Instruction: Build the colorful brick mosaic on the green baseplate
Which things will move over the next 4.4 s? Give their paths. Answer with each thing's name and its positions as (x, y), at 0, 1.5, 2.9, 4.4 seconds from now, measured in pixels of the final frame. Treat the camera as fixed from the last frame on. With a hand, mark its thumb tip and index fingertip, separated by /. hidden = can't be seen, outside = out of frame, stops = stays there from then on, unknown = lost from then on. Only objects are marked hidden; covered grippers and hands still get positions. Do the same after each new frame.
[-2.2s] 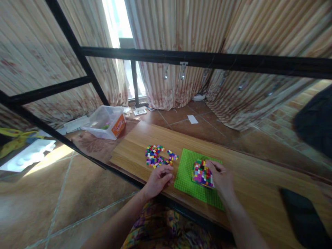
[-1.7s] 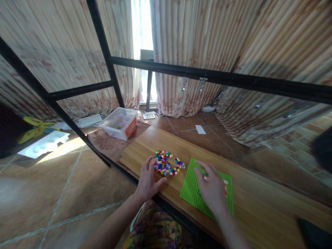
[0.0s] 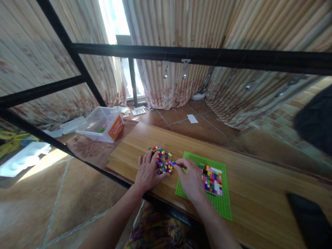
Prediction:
small blue brick: (173, 164) (216, 171) hidden hidden
left hand: (167, 174)/(159, 152) (166, 170)/(159, 152) (168, 175)/(159, 153) (173, 182)/(173, 183)
right hand: (176, 164)/(175, 166) (219, 174)/(214, 172) (177, 161)/(175, 160) (176, 186)/(170, 183)

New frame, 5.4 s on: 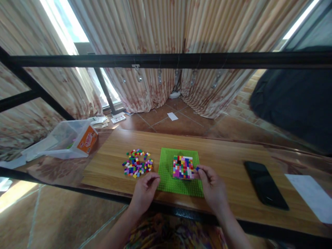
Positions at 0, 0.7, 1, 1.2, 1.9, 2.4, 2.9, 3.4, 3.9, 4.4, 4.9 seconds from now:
small blue brick: (198, 169) (191, 160) (190, 158) (189, 159) hidden hidden hidden hidden hidden hidden hidden
small red brick: hidden hidden hidden hidden (160, 184) (174, 192) (177, 195) (191, 186) hidden hidden hidden
left hand: (161, 179)/(161, 181) (156, 179)/(158, 179) (156, 179)/(158, 179) (156, 179)/(158, 179) (159, 184)/(161, 184) (174, 196)/(171, 190) (176, 196)/(175, 196) (167, 189)/(166, 189) (154, 179)/(155, 179) stops
right hand: (199, 170)/(195, 168) (193, 159)/(191, 160) (191, 158)/(189, 158) (190, 158)/(189, 158) (198, 168)/(195, 166) (176, 197)/(172, 189) (178, 198)/(175, 197) (193, 189)/(190, 182) (209, 179)/(206, 177) (218, 179)/(216, 176) (217, 178)/(215, 177)

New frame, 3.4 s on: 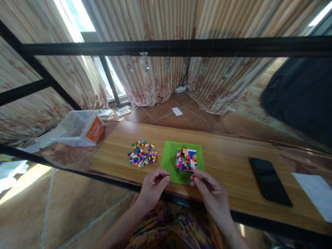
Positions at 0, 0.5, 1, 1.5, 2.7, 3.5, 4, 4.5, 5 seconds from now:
small red brick: (194, 176) hidden hidden hidden (195, 158) (196, 157) hidden hidden hidden
left hand: (170, 178)/(170, 178) (157, 169)/(159, 169) (158, 169)/(159, 170) (158, 170)/(159, 170) (158, 170)/(160, 171) (158, 168)/(160, 168) (186, 155)/(190, 155) (194, 155)/(194, 157) (191, 156)/(192, 153)
right hand: (196, 179)/(193, 173) (212, 172)/(209, 171) (221, 173)/(219, 170) (220, 172)/(218, 171) (196, 156)/(198, 152) (199, 158)/(199, 154) (215, 165)/(212, 163) stops

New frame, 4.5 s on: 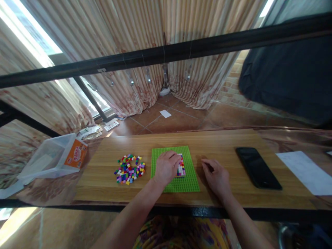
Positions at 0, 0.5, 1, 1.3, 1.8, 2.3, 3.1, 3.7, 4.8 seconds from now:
small purple brick: hidden hidden hidden hidden hidden hidden (154, 168) hidden (177, 156)
left hand: (181, 160)/(182, 161) (178, 161)/(179, 158) (178, 164)/(181, 160) (179, 165)/(181, 160) (156, 172)/(158, 163) (145, 170)/(144, 168) (155, 167)/(157, 167) (177, 160)/(180, 159) (177, 155)/(179, 157)

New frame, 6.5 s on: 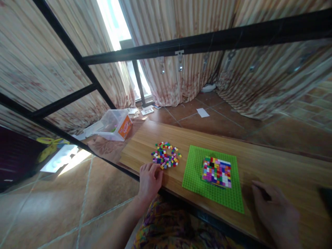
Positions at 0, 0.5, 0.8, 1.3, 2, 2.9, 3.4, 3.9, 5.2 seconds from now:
small pale pink brick: hidden hidden (167, 165) (181, 171) (208, 198) (218, 164) stops
left hand: (160, 171)/(161, 168) (163, 168)/(164, 168) (167, 168)/(166, 167) (186, 175)/(184, 173) (211, 203)/(208, 206) (187, 178)/(187, 181) (187, 179)/(187, 182) (185, 176)/(185, 174) (184, 179)/(183, 178)
right hand: (255, 187)/(252, 183) (254, 187)/(253, 183) (254, 187)/(252, 183) (256, 185)/(253, 182) (210, 201)/(206, 201) (220, 164)/(218, 164) unknown

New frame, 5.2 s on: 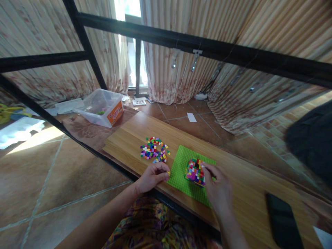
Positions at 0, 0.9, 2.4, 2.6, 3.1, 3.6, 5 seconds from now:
small yellow brick: (169, 174) (169, 174) (176, 166) (188, 163) (197, 162) (197, 162) (198, 160)
left hand: (171, 176)/(169, 174) (171, 176)/(169, 174) (178, 168)/(177, 167) (187, 164)/(189, 163) (195, 162)/(198, 163) (193, 163)/(197, 161) (197, 161)/(198, 159)
right hand: (205, 167)/(201, 165) (202, 166)/(199, 164) (214, 168)/(210, 164) (221, 179)/(218, 177) (218, 183)/(215, 180) (217, 183)/(214, 181) (216, 183)/(213, 182)

